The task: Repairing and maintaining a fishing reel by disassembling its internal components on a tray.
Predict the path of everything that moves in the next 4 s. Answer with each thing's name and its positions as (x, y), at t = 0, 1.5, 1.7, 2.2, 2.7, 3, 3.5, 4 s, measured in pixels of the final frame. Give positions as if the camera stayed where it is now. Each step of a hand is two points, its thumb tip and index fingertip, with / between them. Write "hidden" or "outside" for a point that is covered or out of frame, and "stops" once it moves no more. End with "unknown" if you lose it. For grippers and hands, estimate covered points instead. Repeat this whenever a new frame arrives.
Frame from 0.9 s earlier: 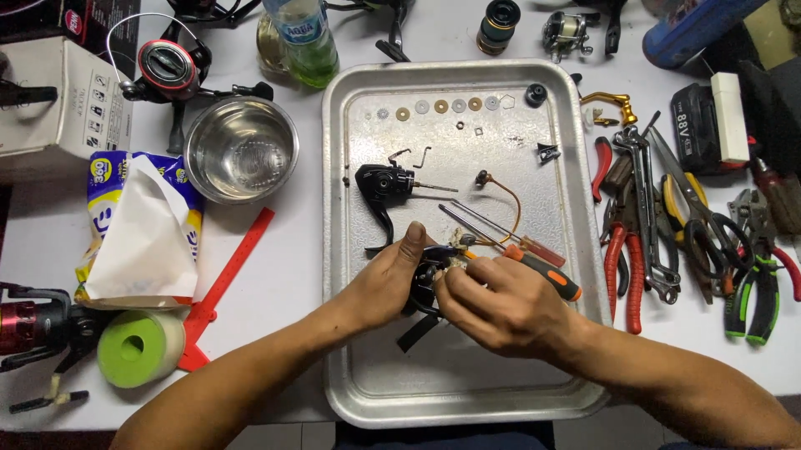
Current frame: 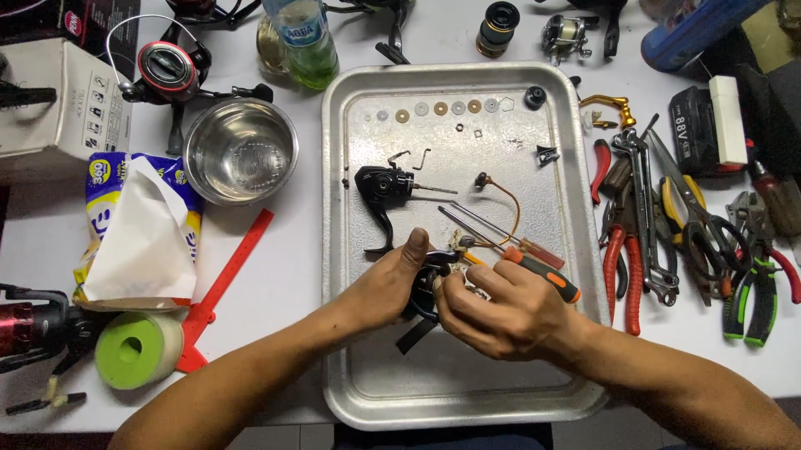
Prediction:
black reel rotor: (427, 285) (428, 271) (431, 287) (410, 269) (405, 259) (409, 264) (414, 266) (423, 261)
crumpled dirty tissue: (458, 278) (466, 269) (446, 277) (444, 264) (481, 242) (473, 243) (472, 240) (457, 250)
left hand: (413, 234)/(446, 276) (445, 312)/(435, 240) (417, 243)/(438, 265) (422, 213)/(434, 255) (390, 208)/(435, 226) (382, 219)/(430, 228) (377, 238)/(427, 239) (408, 237)/(431, 227)
right hand: (438, 298)/(444, 297) (448, 282)/(443, 269) (450, 294)/(445, 294) (452, 271)/(447, 279) (486, 241)/(491, 228) (479, 243)/(481, 230) (470, 237)/(462, 221) (454, 266)/(449, 259)

